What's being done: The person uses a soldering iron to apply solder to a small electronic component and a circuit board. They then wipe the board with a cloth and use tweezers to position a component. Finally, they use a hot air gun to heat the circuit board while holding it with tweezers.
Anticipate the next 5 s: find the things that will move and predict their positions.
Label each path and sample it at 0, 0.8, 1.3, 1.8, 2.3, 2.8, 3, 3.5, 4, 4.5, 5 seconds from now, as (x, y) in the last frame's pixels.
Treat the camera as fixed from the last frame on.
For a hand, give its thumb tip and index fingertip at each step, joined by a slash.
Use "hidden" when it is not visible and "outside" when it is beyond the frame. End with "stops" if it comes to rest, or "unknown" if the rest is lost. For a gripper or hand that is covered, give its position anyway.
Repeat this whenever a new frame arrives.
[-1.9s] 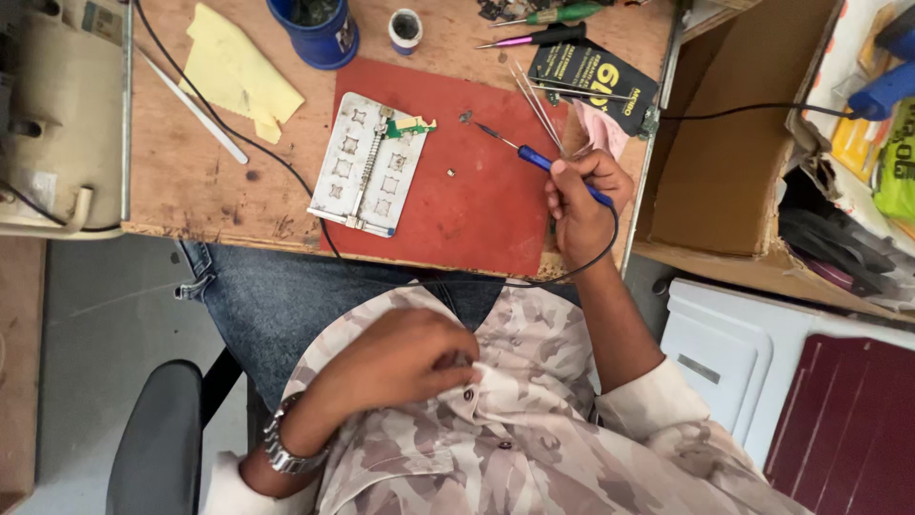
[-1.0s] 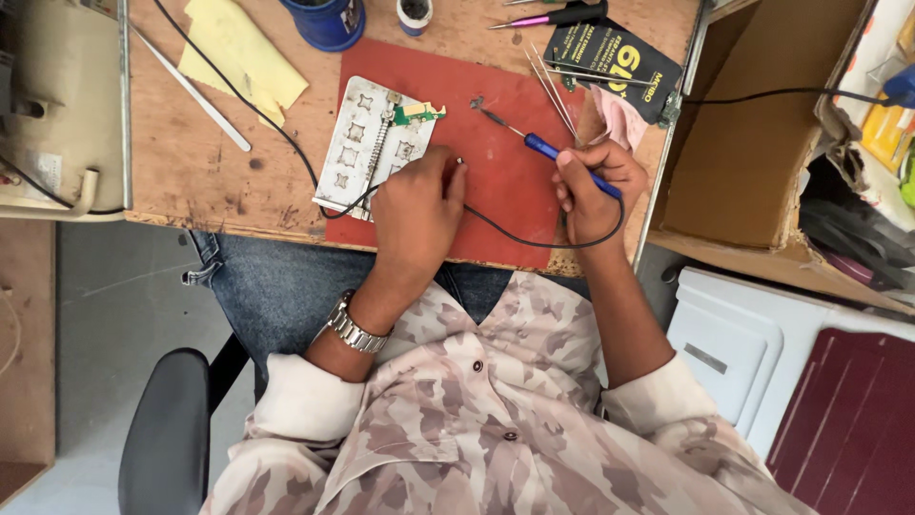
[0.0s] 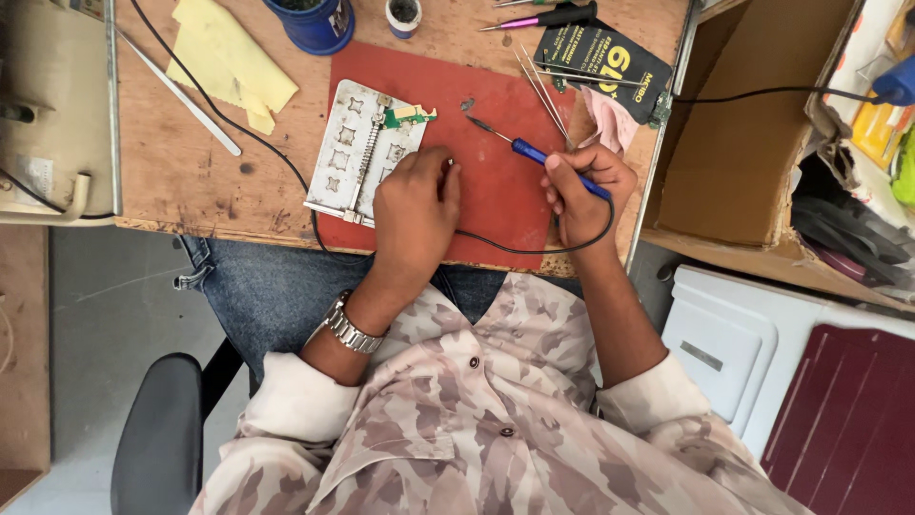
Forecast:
blue-handled soldering iron: (538, 156) (537, 153) (534, 155) (536, 155) (534, 154) (554, 129) (559, 142) (548, 139) stops
long pointed steel tweezers: (543, 94) (543, 94) (543, 94) (543, 94) (543, 94) (538, 86) (526, 112) stops
right hand: (553, 157)/(562, 171) (554, 156)/(561, 172) (551, 155)/(556, 171) (554, 155)/(560, 173) (552, 157)/(558, 169) (551, 129)/(561, 130) (558, 137)/(566, 142) (547, 136)/(552, 139) stops

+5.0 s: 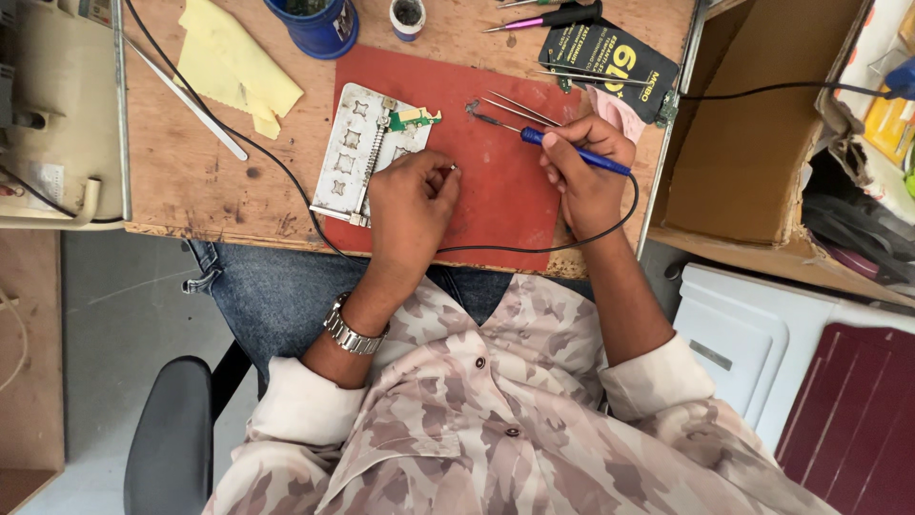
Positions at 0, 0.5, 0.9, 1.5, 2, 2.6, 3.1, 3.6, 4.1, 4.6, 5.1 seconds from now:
blue-handled soldering iron: (550, 143) (550, 144) (550, 144) (552, 143) (551, 143) (551, 143) (550, 141) (560, 171) (524, 208) stops
right hand: (550, 136)/(554, 140) (549, 136)/(553, 142) (548, 137)/(551, 141) (551, 134)/(554, 143) (552, 134)/(556, 144) (552, 134)/(554, 142) (551, 132)/(554, 142) (555, 163)/(572, 175) (517, 206)/(530, 208) stops

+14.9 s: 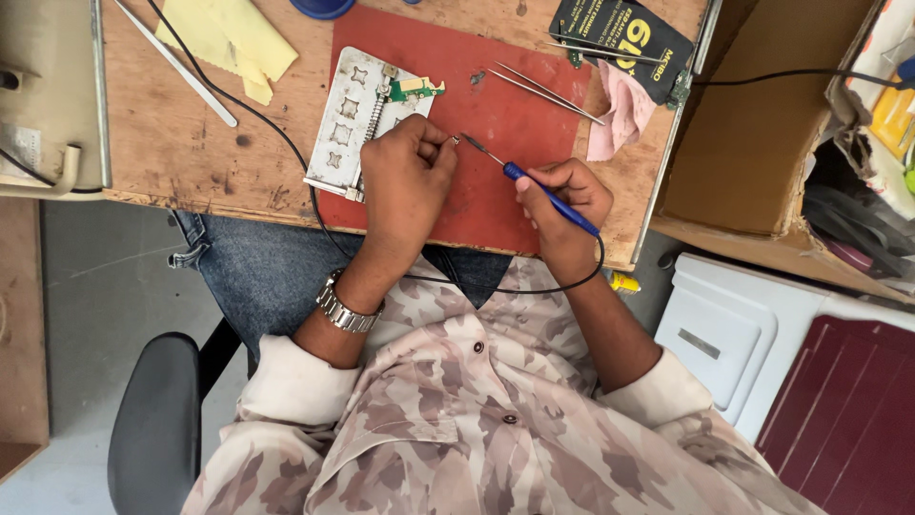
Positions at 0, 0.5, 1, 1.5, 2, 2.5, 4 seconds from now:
blue-handled soldering iron: (528, 183) (527, 182) (537, 178) (571, 160) (568, 158) (566, 161) (561, 164)
tiny metal electronic component: (455, 140) (453, 139) (453, 142) (463, 146) (473, 151) (547, 261) (511, 214)
left hand: (447, 143)/(441, 144) (446, 142)/(442, 146) (446, 142)/(440, 139) (450, 149)/(446, 145) (468, 155)/(468, 150) (532, 273)/(532, 253) (506, 228)/(505, 216)
right hand: (524, 180)/(535, 182) (524, 181)/(534, 183) (533, 174)/(544, 177) (589, 158)/(589, 171) (580, 160)/(586, 171) (574, 159)/(580, 166) (567, 163)/(575, 168)

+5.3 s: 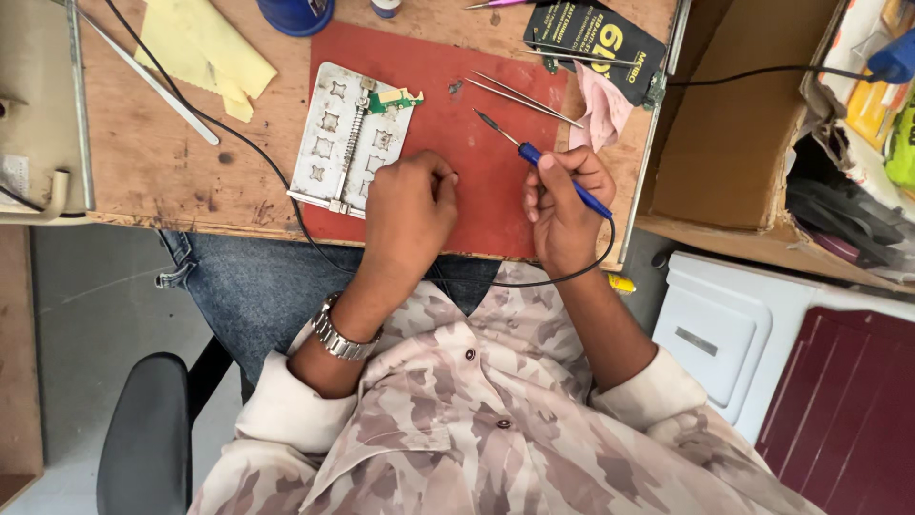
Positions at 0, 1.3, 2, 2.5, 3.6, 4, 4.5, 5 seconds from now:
blue-handled soldering iron: (542, 163) (518, 150) (516, 151) (536, 176) (520, 193) stops
left hand: (447, 178)/(447, 180) (454, 182)/(447, 171) (448, 181)/(443, 164) (446, 171)/(438, 163) (435, 164)/(431, 164) stops
right hand: (548, 158)/(552, 169) (514, 149)/(520, 146) (511, 152)/(516, 148) (543, 171)/(547, 179) (517, 189)/(523, 191) stops

